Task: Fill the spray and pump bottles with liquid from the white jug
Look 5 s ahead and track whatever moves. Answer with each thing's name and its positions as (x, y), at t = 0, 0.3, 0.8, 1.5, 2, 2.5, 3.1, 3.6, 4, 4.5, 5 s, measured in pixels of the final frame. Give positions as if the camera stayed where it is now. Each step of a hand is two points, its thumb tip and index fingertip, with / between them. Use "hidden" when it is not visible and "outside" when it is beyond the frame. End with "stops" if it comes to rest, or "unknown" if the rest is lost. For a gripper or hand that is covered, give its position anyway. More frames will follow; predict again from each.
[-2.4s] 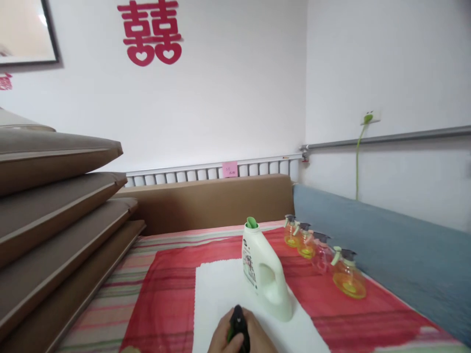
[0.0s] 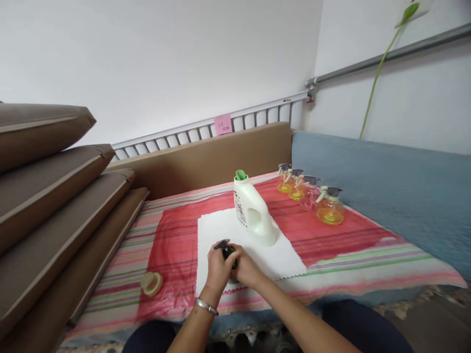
white jug with green spout: (252, 208) (252, 208) (252, 208) (252, 208) (252, 208) (252, 208) (260, 224) (290, 264) (292, 258) (292, 254) (291, 250)
black pump head with tube: (224, 248) (226, 249) (225, 250) (208, 242) (226, 255) (223, 257) (226, 259) hidden hidden hidden hidden
left hand: (235, 251)/(231, 242) (234, 252)/(232, 244) (233, 253)/(228, 247) (209, 232)/(212, 238) (234, 262)/(232, 247) (233, 263)/(231, 247) (236, 269)/(231, 247) (236, 268)/(231, 247) stops

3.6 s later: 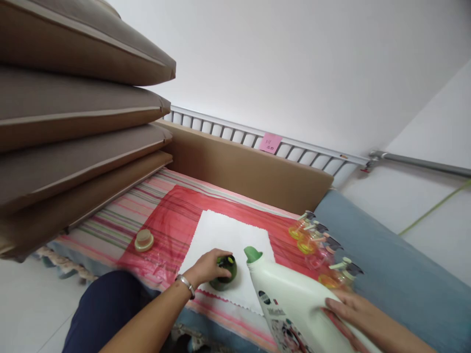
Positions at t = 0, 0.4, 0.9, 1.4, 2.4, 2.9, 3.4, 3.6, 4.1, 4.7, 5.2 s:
white jug with green spout: (298, 309) (301, 305) (305, 301) (309, 298) (310, 294) (310, 294) (311, 294) (312, 294) stops
right hand: (321, 293)/(332, 321) (301, 294)/(319, 311) (300, 291)/(311, 300) (297, 286)/(307, 293) (296, 282)/(303, 287) stops

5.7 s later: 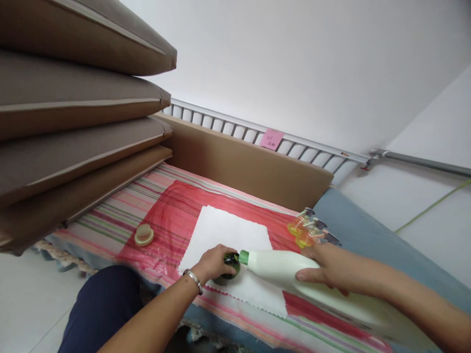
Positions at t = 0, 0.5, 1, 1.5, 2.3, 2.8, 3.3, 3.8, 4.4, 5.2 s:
white jug with green spout: (316, 286) (316, 284) (316, 282) (315, 280) (315, 276) (314, 272) (301, 295) (274, 242) (257, 226) (257, 226)
dark green bottle: (227, 269) (227, 269) (227, 269) (227, 269) (227, 268) (228, 269) (224, 268) (225, 266) (227, 265) (235, 249)
black pump head with tube: hidden hidden hidden hidden hidden hidden hidden (223, 257) (223, 254) (228, 230)
right hand: (299, 274)/(308, 277) (299, 272)/(308, 276) (299, 272)/(308, 274) (297, 269)/(306, 271) (293, 267)/(304, 268) (288, 266)/(302, 264) (298, 283)/(308, 292) (292, 236)/(292, 245) (272, 247)/(275, 243) (255, 251)/(238, 246)

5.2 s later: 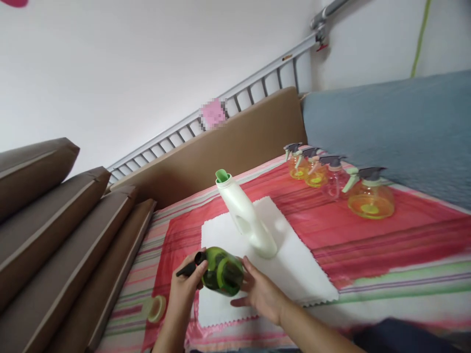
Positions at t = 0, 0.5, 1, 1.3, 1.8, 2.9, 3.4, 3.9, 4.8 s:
dark green bottle: (222, 272) (236, 280) (234, 288) (233, 289) (236, 285) stops
black pump head with tube: (193, 265) (144, 274) (150, 263) (155, 262) (196, 259) (204, 256) (202, 256) stops
left hand: (208, 261)/(206, 252) (153, 249)/(161, 239) (147, 235)/(162, 226) (155, 235)/(169, 226) (211, 256)/(210, 238) (208, 266)/(205, 257) (210, 265)/(205, 253) (209, 264)/(208, 247) (209, 265)/(209, 252)
right hand: (244, 257)/(229, 262) (247, 261)/(235, 271) (246, 267)/(232, 278) (245, 267)/(231, 279) (248, 263)/(232, 270) stops

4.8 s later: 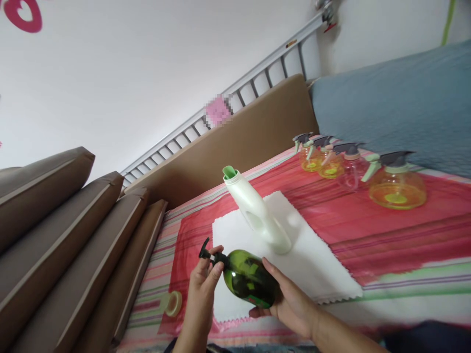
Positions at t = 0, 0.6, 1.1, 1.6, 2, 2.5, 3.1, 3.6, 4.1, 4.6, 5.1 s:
dark green bottle: (250, 278) (250, 278) (249, 278) (251, 278) (250, 278) (250, 281) (253, 282) (254, 287) (251, 283) stops
black pump head with tube: (213, 256) (212, 259) (211, 258) (214, 255) (214, 257) (213, 258) (220, 254) (219, 267) (218, 261) (216, 257) (215, 257)
left hand: (221, 261)/(221, 249) (223, 265)/(217, 243) (221, 263)/(216, 245) (225, 263)/(222, 246) (224, 260)/(222, 247) (225, 262)/(223, 250) (227, 267)/(224, 252) (231, 279)/(231, 257) (226, 273)/(226, 252) (222, 264)/(223, 247) (228, 259)/(224, 248)
right hand: (262, 259)/(244, 267) (262, 258)/(243, 264) (262, 258)/(243, 265) (263, 257)/(244, 263) (263, 258)/(243, 265) (262, 258)/(241, 267) (263, 256)/(240, 268) (260, 258)/(236, 278) (261, 257)/(239, 271) (263, 256)/(240, 268) (263, 258)/(244, 265)

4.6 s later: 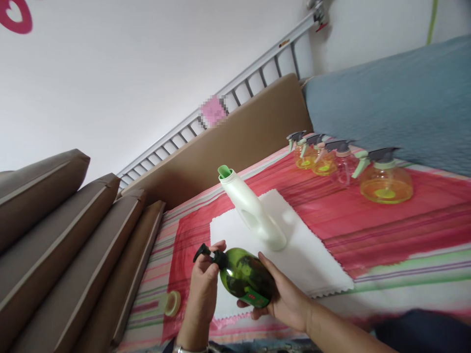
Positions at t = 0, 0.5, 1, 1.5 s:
dark green bottle: (247, 277) (248, 277) (248, 279) (250, 288)
left hand: (217, 262)/(219, 246) (224, 257)/(220, 247) (225, 261)/(224, 247) (224, 274)/(229, 259)
right hand: (258, 253)/(236, 266) (258, 256)/(240, 262) (257, 253)/(236, 271) (255, 259)/(235, 296)

